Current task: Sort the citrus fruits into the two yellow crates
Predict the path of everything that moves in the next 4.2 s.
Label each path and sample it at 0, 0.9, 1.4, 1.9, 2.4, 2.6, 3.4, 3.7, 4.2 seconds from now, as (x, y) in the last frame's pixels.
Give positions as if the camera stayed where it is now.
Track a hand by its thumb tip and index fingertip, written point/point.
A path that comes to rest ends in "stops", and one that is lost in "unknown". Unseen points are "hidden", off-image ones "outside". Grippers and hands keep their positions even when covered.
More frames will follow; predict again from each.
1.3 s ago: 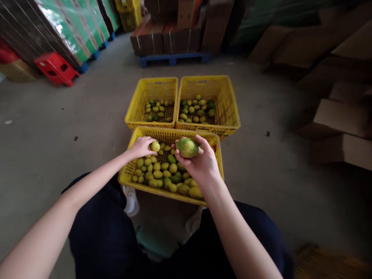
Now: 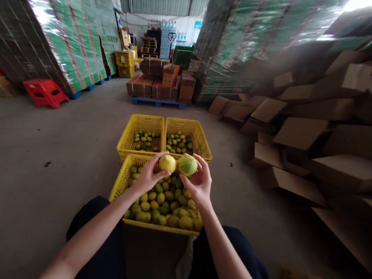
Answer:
small yellow lemon: (167, 164) (162, 169) (162, 168) (166, 161) (166, 165) (164, 166) stops
large green citrus fruit: (188, 165) (177, 174) (176, 173) (182, 165) (185, 167) (182, 169) stops
left hand: (171, 171)/(169, 153) (160, 155)/(162, 175) (163, 155)/(164, 169) (168, 166)/(166, 156) (170, 175)/(167, 156) (167, 177)/(167, 158) (165, 180)/(164, 161) stops
right hand: (180, 176)/(193, 155) (178, 166)/(174, 172) (178, 164)/(171, 173) (179, 170)/(185, 159) (176, 176)/(191, 158) (176, 177)/(185, 160) stops

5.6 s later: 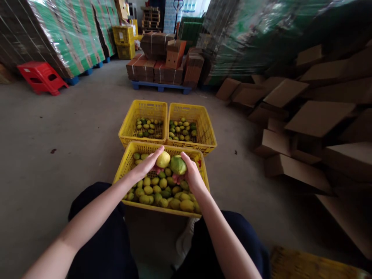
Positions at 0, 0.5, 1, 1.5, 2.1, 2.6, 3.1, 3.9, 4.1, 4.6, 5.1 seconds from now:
small yellow lemon: (163, 160) (163, 152) (158, 155) (155, 156) (156, 156) (153, 158) (154, 156) (160, 153) (162, 153) (166, 152) (167, 152)
large green citrus fruit: (178, 165) (180, 158) (180, 164) (184, 165) (179, 165) (174, 168) (176, 165) (177, 162) (178, 162) (177, 161) (184, 157)
left hand: (165, 147)/(167, 161) (158, 146)/(166, 144) (157, 145)/(164, 149) (157, 144)/(159, 149) (154, 148)/(159, 147) (153, 150)/(157, 150) (151, 147)/(152, 149) (156, 149)/(163, 149) (157, 148)/(168, 153) (165, 147)/(166, 150) (170, 162)/(162, 146)
right hand: (180, 152)/(174, 164) (185, 151)/(180, 152) (186, 148)/(180, 155) (185, 150)/(183, 157) (182, 153)/(183, 156) (176, 155)/(172, 159) (179, 155)/(178, 157) (181, 155)/(175, 154) (181, 155)/(172, 156) (180, 152)/(177, 156) (177, 160)/(191, 154)

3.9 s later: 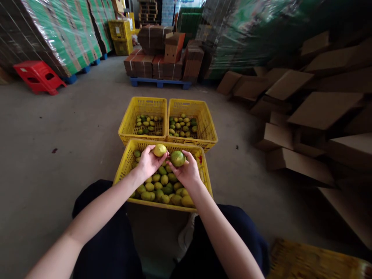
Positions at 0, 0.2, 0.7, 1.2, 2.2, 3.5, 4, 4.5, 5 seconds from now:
small yellow lemon: (160, 150) (162, 150) (165, 148) (167, 148) (166, 148) (160, 151) (160, 152) (156, 157) (158, 146)
large green citrus fruit: (177, 158) (178, 159) (178, 158) (184, 153) (184, 153) (182, 154) (179, 155) (190, 159) (202, 165)
left hand: (155, 146)/(163, 146) (157, 145)/(168, 149) (164, 144)/(166, 146) (170, 159)/(161, 143) (169, 157)/(158, 141) (158, 142)/(162, 138) (157, 144)/(163, 137) (156, 154)/(160, 153) (149, 147)/(151, 148)
right hand: (181, 152)/(175, 150) (181, 151)/(172, 153) (180, 149)/(177, 152) (176, 157)/(190, 150) (177, 156)/(190, 152) (190, 144)/(184, 141) (184, 147)/(181, 143) (196, 152)/(193, 148) (206, 159)/(203, 153)

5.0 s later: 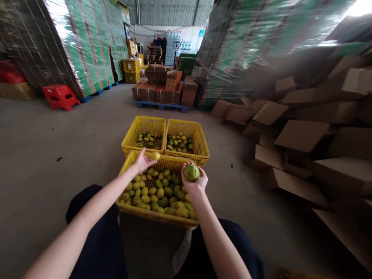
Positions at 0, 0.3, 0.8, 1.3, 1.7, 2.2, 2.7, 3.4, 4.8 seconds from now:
large green citrus fruit: (192, 173) (190, 175) (165, 189) (182, 144) hidden hidden hidden hidden hidden
large yellow lemon: hidden hidden hidden hidden hidden hidden hidden (175, 172) (176, 156)
left hand: (147, 156)/(150, 158) (150, 157)/(153, 159) (150, 185)/(145, 180) (150, 177)/(141, 174) (148, 175)/(143, 177) unknown
right hand: (195, 168)/(192, 162) (193, 169)/(191, 164) (167, 180)/(167, 179) (190, 145)/(185, 145) (183, 167)/(180, 164) (177, 166)/(176, 163) (179, 164)/(178, 164) (176, 160)/(173, 161) (171, 159)/(178, 151)

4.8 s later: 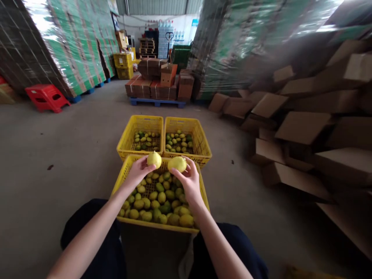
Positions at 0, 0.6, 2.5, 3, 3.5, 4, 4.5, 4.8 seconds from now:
large yellow lemon: (177, 164) (175, 164) (175, 171) (172, 174) (170, 177) (167, 175) (156, 168) (147, 172)
yellow lemon with greenish tip: (154, 160) (159, 165) (151, 170) (150, 171) (149, 170) (149, 176) (150, 179) (171, 167)
left hand: (157, 165)/(155, 158) (162, 175)/(159, 159) (149, 160)/(152, 163) (146, 160)/(153, 161) (147, 162)/(155, 160) (149, 166)/(150, 168) (147, 163)/(158, 161) (142, 158)/(148, 161)
right hand: (172, 169)/(180, 158) (169, 171)/(176, 157) (177, 160)/(176, 164) (174, 161)/(169, 166) (171, 163)/(167, 168) (166, 165)/(168, 166) (143, 187)/(149, 171) (171, 168)/(173, 162)

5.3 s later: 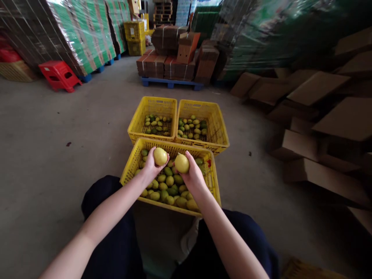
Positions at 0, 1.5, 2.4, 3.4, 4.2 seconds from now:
large yellow lemon: (160, 157) (161, 154) (168, 154) (168, 151) (170, 156)
yellow lemon with greenish tip: (182, 163) (186, 165) (184, 158) (186, 151) (186, 153)
left hand: (157, 148)/(160, 148) (157, 147)/(164, 144) (162, 146)/(174, 150) (172, 159)/(167, 144) (175, 162)/(177, 149)
right hand: (184, 150)/(181, 155) (187, 156)/(184, 158) (187, 149)/(178, 155) (180, 158)/(188, 146) (188, 159)/(182, 146)

